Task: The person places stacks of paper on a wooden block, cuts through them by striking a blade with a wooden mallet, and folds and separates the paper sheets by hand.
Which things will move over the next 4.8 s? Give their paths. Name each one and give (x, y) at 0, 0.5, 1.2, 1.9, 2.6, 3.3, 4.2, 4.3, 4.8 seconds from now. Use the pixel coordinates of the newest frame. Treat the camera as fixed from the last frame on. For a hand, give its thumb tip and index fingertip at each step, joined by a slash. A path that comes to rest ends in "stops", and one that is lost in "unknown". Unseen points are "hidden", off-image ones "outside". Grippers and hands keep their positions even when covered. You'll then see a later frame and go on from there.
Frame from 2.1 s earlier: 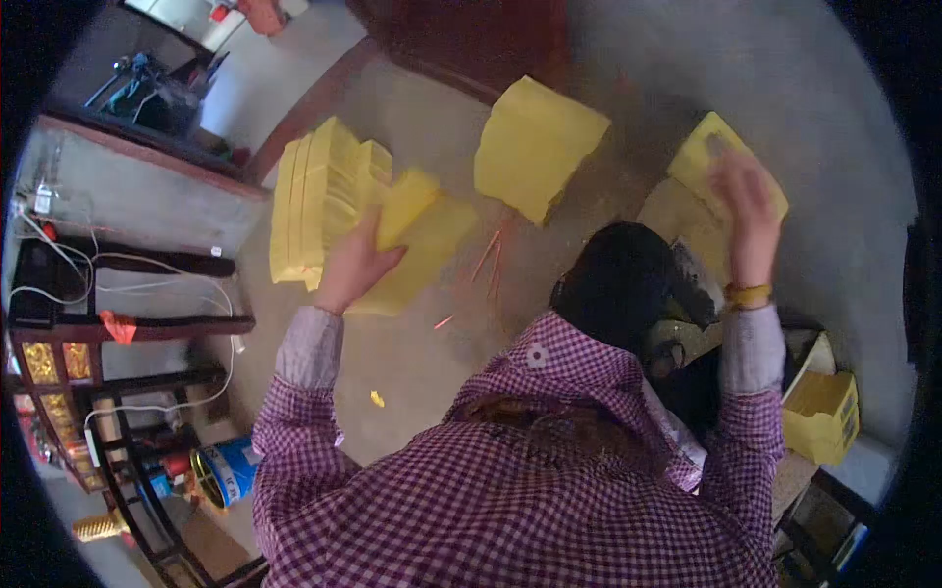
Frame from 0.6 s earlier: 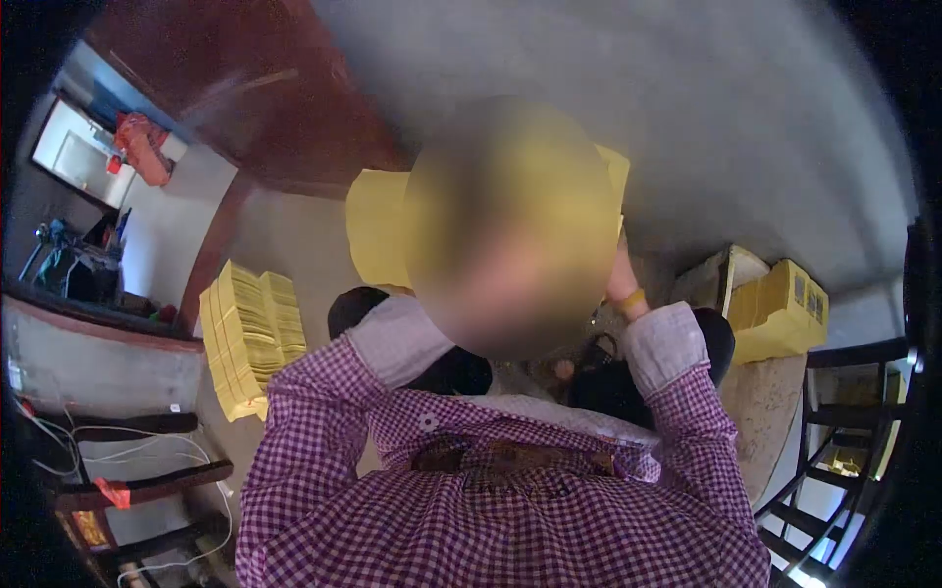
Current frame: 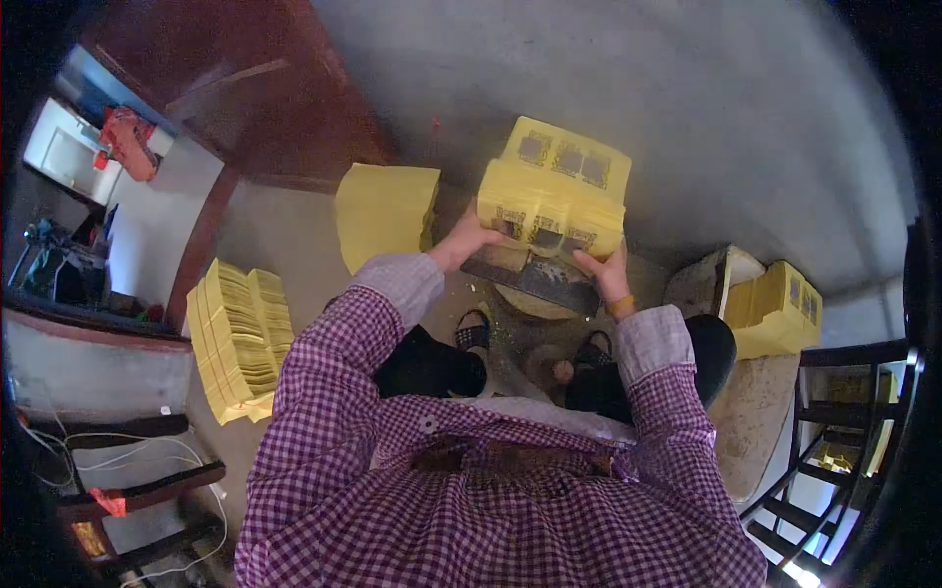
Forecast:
thick stack of yellow paper with silver foil squares: (568, 156) (568, 159) (569, 162) (567, 161) (566, 161) (554, 191) (560, 160) stops
thin sheaf of yellow paper: (551, 210) (572, 162) hidden hidden hidden hidden hidden hidden hidden
left hand: (500, 236)/(500, 209) (511, 162)/(502, 145) (513, 136)/(491, 146) (521, 130)/(525, 130) (516, 137)/(533, 157) (503, 211)/(497, 157) (501, 127)/(522, 140) (499, 126)/(521, 137) (484, 135)/(495, 147)
right hand: (576, 256)/(596, 228) (614, 192)/(627, 178) (627, 158)/(619, 165) (631, 166)/(610, 166) (618, 160)/(596, 166) (584, 242)/(599, 189) (616, 160)/(591, 161) (622, 158)/(596, 158) (628, 157)/(612, 160)

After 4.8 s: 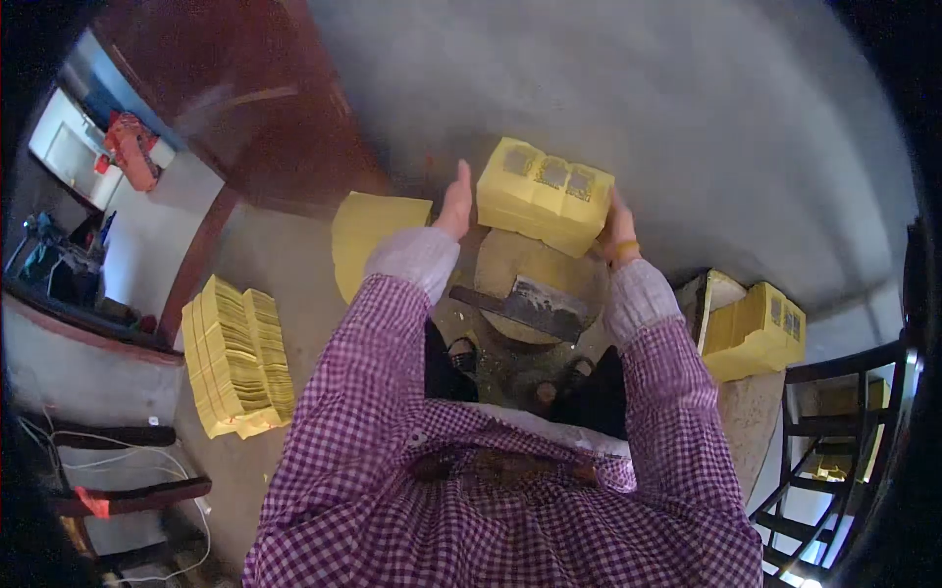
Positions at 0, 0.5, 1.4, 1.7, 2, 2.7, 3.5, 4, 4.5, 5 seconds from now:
metal cleaver: (533, 309) (531, 315) (523, 224) stops
wooden mallet: (540, 390) (540, 390) (540, 390) (540, 390) (540, 390) (529, 393) (755, 153) (719, 44) (704, 59) (669, 90)
left hand: (476, 170)/(486, 181) (479, 337)/(481, 305) (504, 277)/(498, 253) (507, 281)/(500, 255) (505, 288)/(501, 269) (500, 265)/(488, 266) (501, 260)/(489, 262) (505, 262)/(495, 263) (504, 266)/(498, 268) (504, 269)/(493, 270)
right hand: (610, 190)/(596, 194) (564, 217)/(577, 180) (560, 225)/(575, 192) (560, 223)/(575, 191) (560, 224)/(573, 191) (537, 409)/(551, 407) (681, 291)/(701, 255) (679, 150)/(696, 158) (678, 186)/(695, 191) (665, 231)/(678, 228)

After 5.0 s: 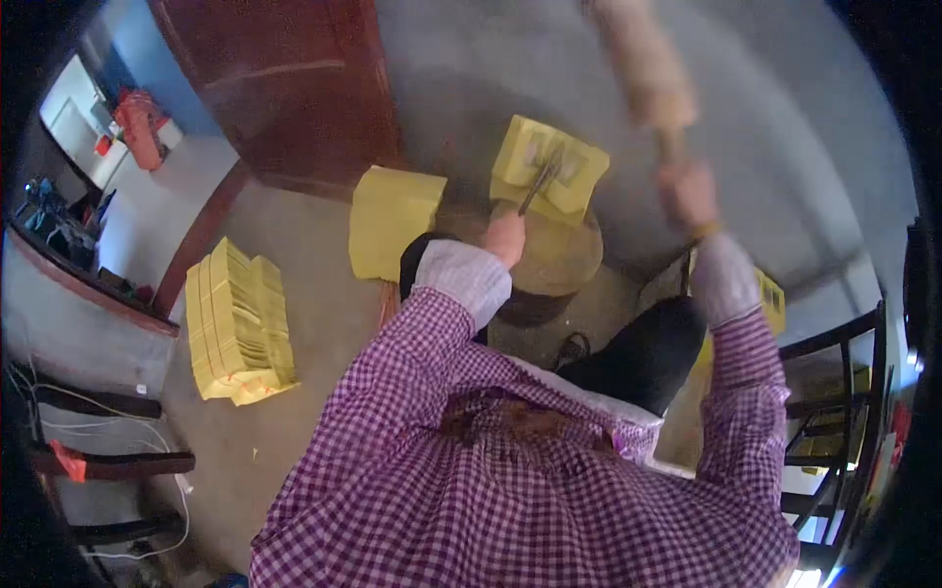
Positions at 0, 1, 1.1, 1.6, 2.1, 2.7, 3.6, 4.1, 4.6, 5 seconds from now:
metal cleaver: (537, 185) (528, 199) (531, 195) (525, 202) (521, 211) (513, 227) (523, 208) stops
wooden mallet: (652, 76) (569, 133) (604, 59) (570, 80) (561, 134) (560, 133) (498, 233) (473, 257) (581, 298) (536, 347)
left hand: (522, 219)/(511, 223) (515, 252)/(510, 259) (514, 234)/(508, 239) (514, 229)/(503, 244) (512, 237)/(502, 245) (499, 262)/(488, 257) (491, 300)/(493, 287) (486, 320)/(493, 313) (507, 237)/(504, 232) (507, 230)/(503, 239)
right hand: (653, 171)/(662, 172) (600, 223)/(610, 219) (619, 160)/(628, 161) (598, 174)/(607, 177) (589, 211)/(591, 215) (568, 234)/(572, 233) (535, 322)/(538, 314) (526, 336)/(534, 316) (653, 369)/(665, 344) (559, 361)/(566, 354)

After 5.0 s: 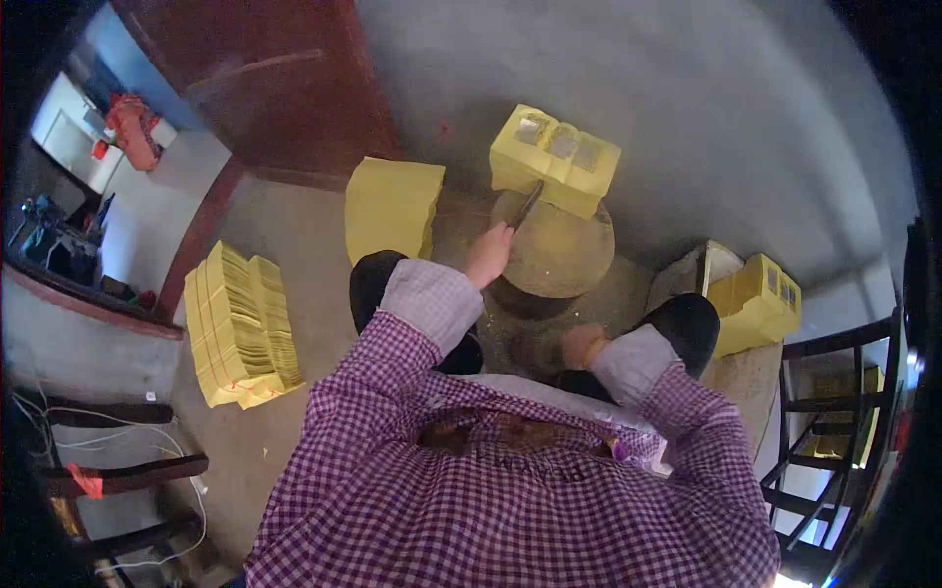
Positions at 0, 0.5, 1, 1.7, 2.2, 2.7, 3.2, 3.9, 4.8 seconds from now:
thick stack of yellow paper with silver foil squares: (555, 159) (555, 159) (555, 159) (558, 152) (562, 151) (559, 149) (554, 146) (554, 150) (492, 181)
metal cleaver: (525, 206) (527, 208) (539, 243) (532, 231) stops
wooden mallet: (545, 350) (552, 327) stops
left hand: (511, 228)/(508, 236) (513, 232)/(506, 235) (509, 268)/(508, 244) (549, 187)/(543, 187) (552, 148)/(546, 118) (543, 151)/(536, 121) (533, 148)/(526, 118) (536, 146)/(528, 119) (472, 187)/(523, 136)
right hand: (569, 364)/(576, 356) (567, 192)/(574, 154) (579, 176)/(586, 148) (614, 153)/(589, 161) (596, 157)/(582, 170) (613, 146)/(587, 159) (619, 142)/(584, 151) (589, 159)/(572, 167) (511, 202)/(525, 145)

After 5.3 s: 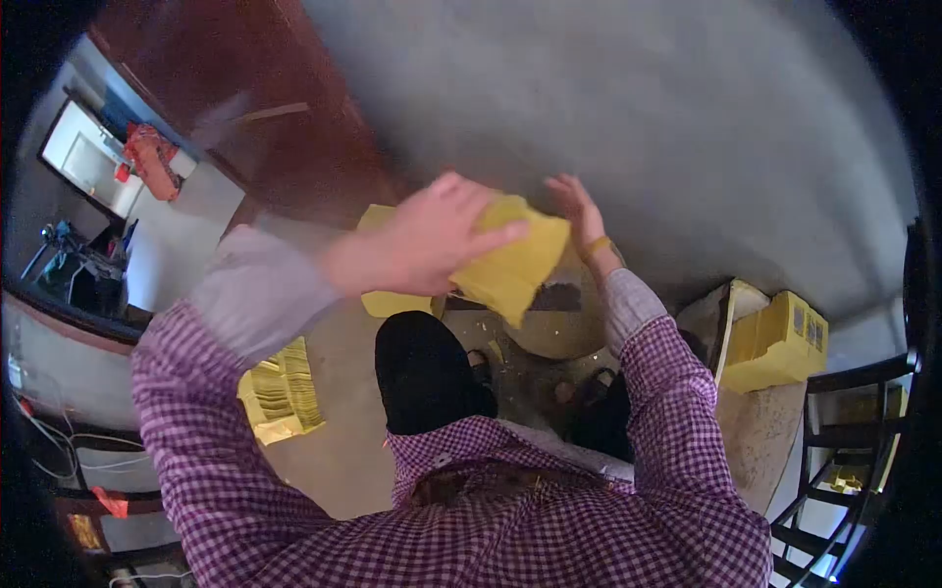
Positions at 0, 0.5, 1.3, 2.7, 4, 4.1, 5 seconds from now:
thick stack of yellow paper with silver foil squares: (503, 257) (558, 215) (571, 207) stops
metal cleaver: (542, 297) (542, 297) (542, 297) (523, 312) (545, 248) (546, 246) (549, 235)
left hand: (451, 275)/(525, 222) (512, 211)/(521, 209) (512, 156)/(534, 175) (509, 342)/(511, 348) (525, 299)/(516, 298) (524, 300)/(516, 296) (528, 285)/(518, 283)
right hand: (576, 180)/(558, 175) (644, 224)/(600, 223) (637, 206)/(608, 204) (585, 240)/(604, 203) (583, 238)/(605, 202) (584, 238)/(605, 202) (560, 389)/(564, 366)

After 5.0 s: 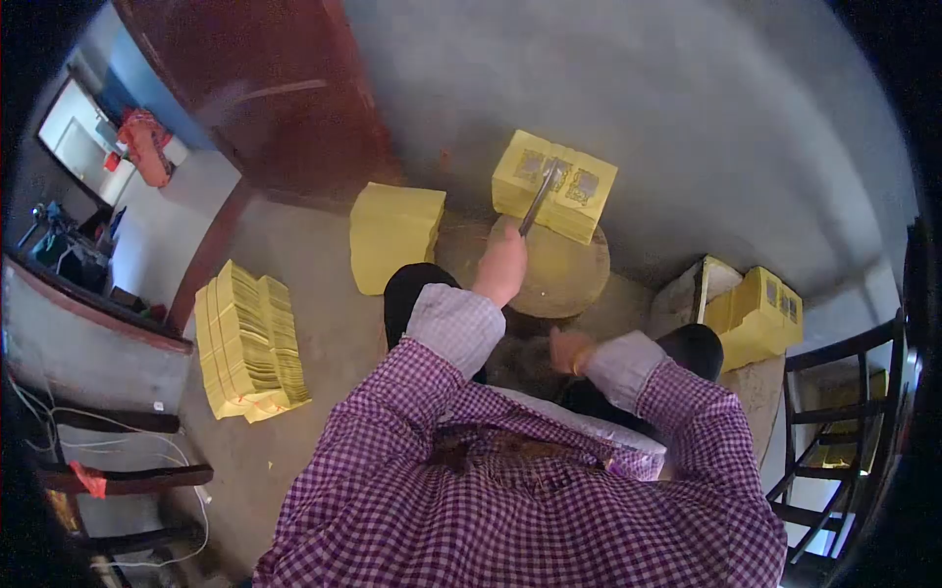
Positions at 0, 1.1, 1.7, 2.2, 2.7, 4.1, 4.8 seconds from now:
wooden mallet: (539, 356) (711, 142) (713, 28) (662, 58) (616, 111) (740, 42) (603, 142)
right hand: (548, 349)/(551, 329) (681, 280)/(695, 253) (650, 133)/(666, 134) (672, 178)/(685, 173) (653, 215)/(661, 217) (625, 116)/(638, 119) (584, 257)/(598, 233)

